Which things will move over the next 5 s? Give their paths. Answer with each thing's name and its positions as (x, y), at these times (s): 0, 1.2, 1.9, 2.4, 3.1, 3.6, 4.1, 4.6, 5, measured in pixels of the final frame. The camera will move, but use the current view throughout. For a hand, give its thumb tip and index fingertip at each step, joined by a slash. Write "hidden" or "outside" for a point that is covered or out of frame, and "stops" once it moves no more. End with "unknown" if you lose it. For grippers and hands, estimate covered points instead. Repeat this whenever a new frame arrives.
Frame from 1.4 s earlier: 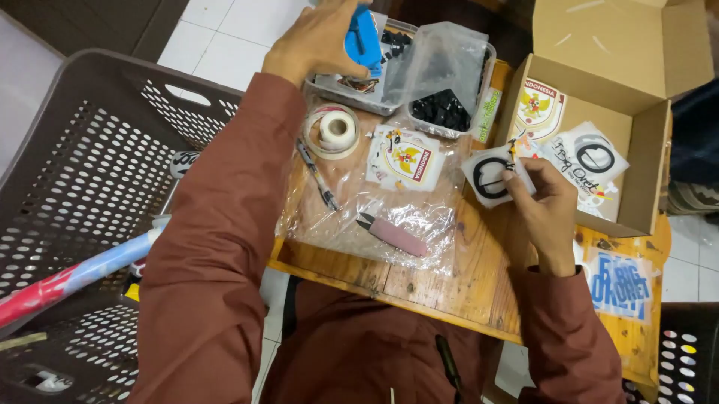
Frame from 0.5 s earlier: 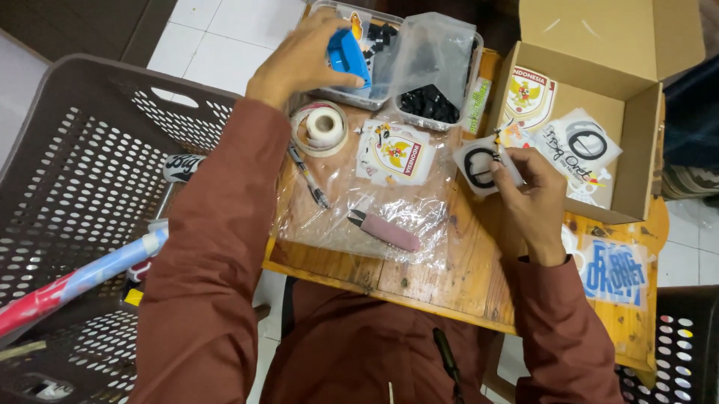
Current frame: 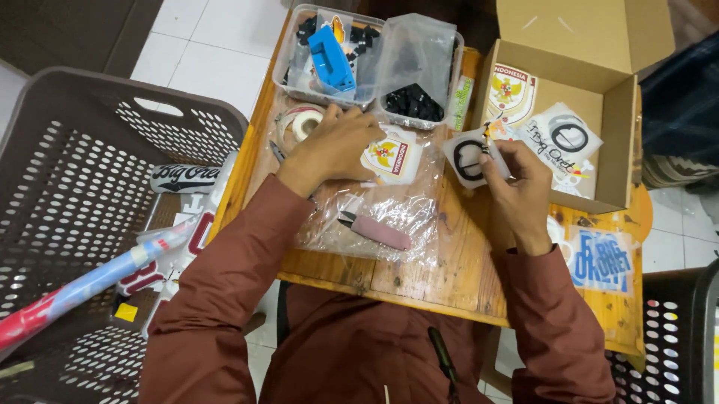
black ring logo sticker bundle: (472, 159) (469, 162) (448, 193) (454, 230) (456, 229) (464, 216) (472, 205) (469, 164) (468, 164)
Indonesia Garuda emblem sticker bundle: (388, 155) (387, 152) (414, 159) (428, 176) (430, 172) (435, 176) (442, 184) (424, 146) hidden
left hand: (372, 180)/(379, 143) (400, 120)/(401, 120) (420, 117)/(422, 107) (444, 144)/(446, 139) (437, 139)/(443, 136) (437, 171)/(451, 139) (453, 206)/(463, 184) (428, 135)/(438, 123) (421, 146)/(445, 135)
right hand: (482, 156)/(487, 146) (484, 160)/(490, 152) (460, 187)/(462, 169) (443, 177)/(443, 173) (450, 176)/(452, 191) (487, 152)/(474, 170) (520, 146)/(498, 179) (496, 158)/(495, 158) (488, 154)/(488, 154)

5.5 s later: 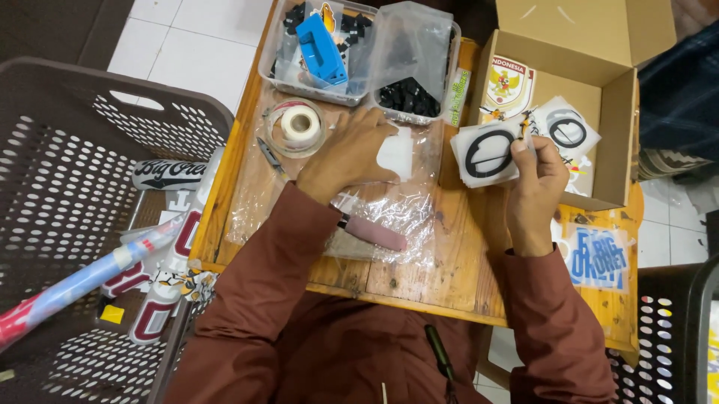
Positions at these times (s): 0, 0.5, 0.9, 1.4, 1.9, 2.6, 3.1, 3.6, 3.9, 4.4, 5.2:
black ring logo sticker bundle: (490, 154) (486, 156) (489, 154) (490, 153) (450, 184) (476, 173) (450, 219) stops
white lettering sticker stack: (390, 154) (385, 155) (400, 136) (424, 110) (407, 52) (445, 97) (428, 92) (459, 147) (463, 142) (485, 145) (484, 146)
black and white lettering sticker bundle: hidden hidden hidden (385, 166) (385, 166) (385, 166) (385, 166) (385, 166) (385, 166) (385, 166) (384, 133)
left hand: (393, 182)/(394, 139) (397, 155)/(398, 130) (403, 103)/(398, 77) (392, 123)/(407, 75) (395, 87)/(401, 103) (419, 117)/(429, 123) (429, 120)/(419, 104) (439, 145)/(441, 125) (437, 145)/(441, 124) (340, 172)/(352, 143) (346, 130)/(356, 110)
right hand: (519, 141)/(514, 148) (509, 143)/(504, 147) (514, 144)/(511, 152) (514, 144)/(516, 141) (459, 170)/(463, 160) (500, 157)/(502, 147) (441, 176)/(452, 141) (484, 154)/(485, 146) (465, 164)/(514, 109) (512, 149)/(534, 125) (514, 150)/(531, 128)

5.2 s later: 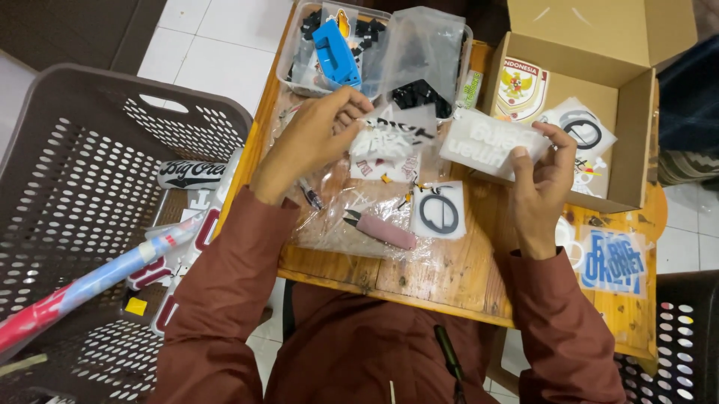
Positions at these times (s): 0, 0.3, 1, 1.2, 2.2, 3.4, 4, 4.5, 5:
white lettering sticker stack: (492, 145) (460, 177) (428, 214) stops
black and white lettering sticker bundle: (391, 131) (360, 104) (461, 148) (463, 145) (445, 154) (476, 144) (415, 143) (376, 150) (375, 130)
left hand: (357, 131)/(367, 111) (326, 119)/(328, 87) (422, 156)/(428, 126) (422, 156)/(425, 123) (409, 149)/(419, 130) (398, 126)/(402, 117) (361, 169)/(368, 131) (354, 171)/(361, 146) (373, 146)/(376, 131)
right hand: (523, 150)/(541, 128) (488, 171)/(490, 145) (471, 168)/(504, 130) (474, 161)/(514, 113) (484, 156)/(488, 152) (497, 154)/(507, 141) (441, 154)/(446, 120) (385, 145)/(366, 120) (393, 144)/(384, 104)

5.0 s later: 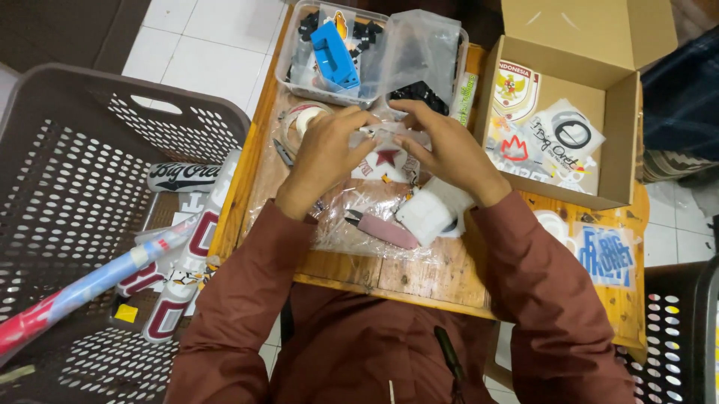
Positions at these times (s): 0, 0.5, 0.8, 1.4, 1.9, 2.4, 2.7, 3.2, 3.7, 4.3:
black and white lettering sticker bundle: (384, 130) (394, 115) (390, 116) (397, 122) (395, 124) (394, 128) (392, 131) (363, 104) (403, 130) (404, 130)
left hand: (375, 146)/(379, 131) (400, 133)/(393, 113) (383, 125)/(378, 98) (394, 128)/(382, 102) (372, 113)/(379, 104) (383, 129)/(375, 102) (391, 129)/(383, 109) (362, 109)/(343, 98) (392, 145)/(388, 111) (373, 126)/(375, 119)
right hand: (395, 144)/(387, 105) (414, 131)/(411, 117) (407, 130)/(396, 130) (432, 116)/(421, 114) (436, 119)/(433, 117) (429, 127)/(426, 119) (425, 128)/(426, 111) (408, 149)/(419, 116) (424, 146)/(424, 133) (420, 150)/(424, 117)

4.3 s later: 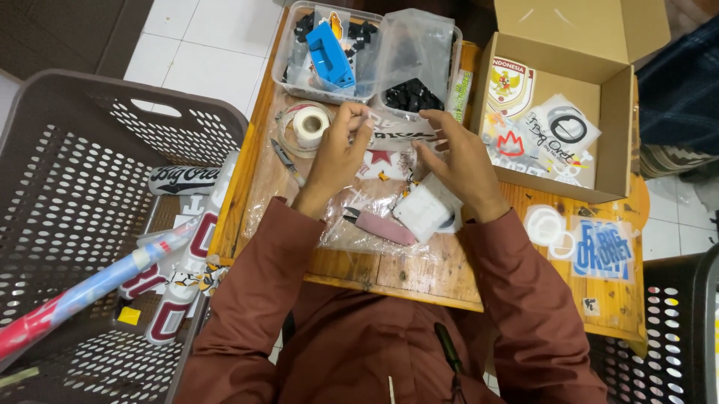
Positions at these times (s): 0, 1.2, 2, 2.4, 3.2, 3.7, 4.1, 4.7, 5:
white lettering sticker stack: (427, 208) (427, 208) (427, 208) (427, 208) (427, 208) (427, 208) (427, 208) (434, 203) (440, 180)
black and white lettering sticker bundle: (401, 128) (398, 144) (412, 131) (404, 136) (395, 142) (386, 146) stops
single translucent sticker with white letters: hidden (362, 82) (380, 83) (401, 116) hidden hidden hidden hidden hidden
left hand: (370, 124)/(372, 118) (353, 105)/(336, 85) (370, 115)/(365, 93) (370, 121)/(380, 113) (378, 149)/(381, 122) (374, 128)/(369, 94) (383, 178)/(387, 153) (410, 220)/(394, 202) (400, 183)/(399, 177)
right hand: (417, 147)/(420, 114) (407, 154)/(406, 142) (411, 143)/(411, 135) (409, 149)/(408, 134) (400, 153)/(415, 102) (402, 148)/(399, 127) (410, 147)/(401, 123) (440, 210)/(434, 171) (448, 189)/(442, 177)

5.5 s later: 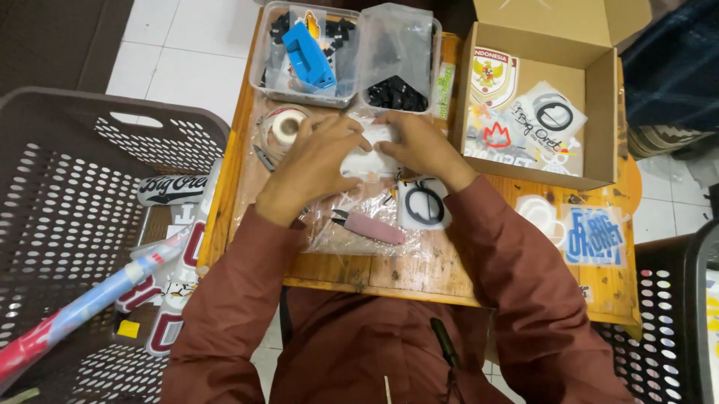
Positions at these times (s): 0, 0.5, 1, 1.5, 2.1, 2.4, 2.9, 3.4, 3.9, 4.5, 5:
black ring logo sticker bundle: (424, 204) (424, 204) (431, 198) (437, 182) (410, 149) (377, 127) (374, 117) (383, 128) (401, 116) (365, 156) (363, 157)
left hand: (356, 186)/(365, 155) (366, 186)/(369, 158) (404, 200)/(411, 186) (410, 185)/(416, 169) (400, 145)/(398, 140) (371, 120)/(373, 105) (373, 117)/(368, 100) (383, 118)/(383, 96) (350, 109)/(350, 93) (372, 190)/(372, 143) (368, 188)/(371, 150)
right hand: (381, 146)/(373, 125) (432, 206)/(421, 175) (433, 200)/(435, 183) (445, 174)/(441, 166) (540, 170)/(561, 163) unknown

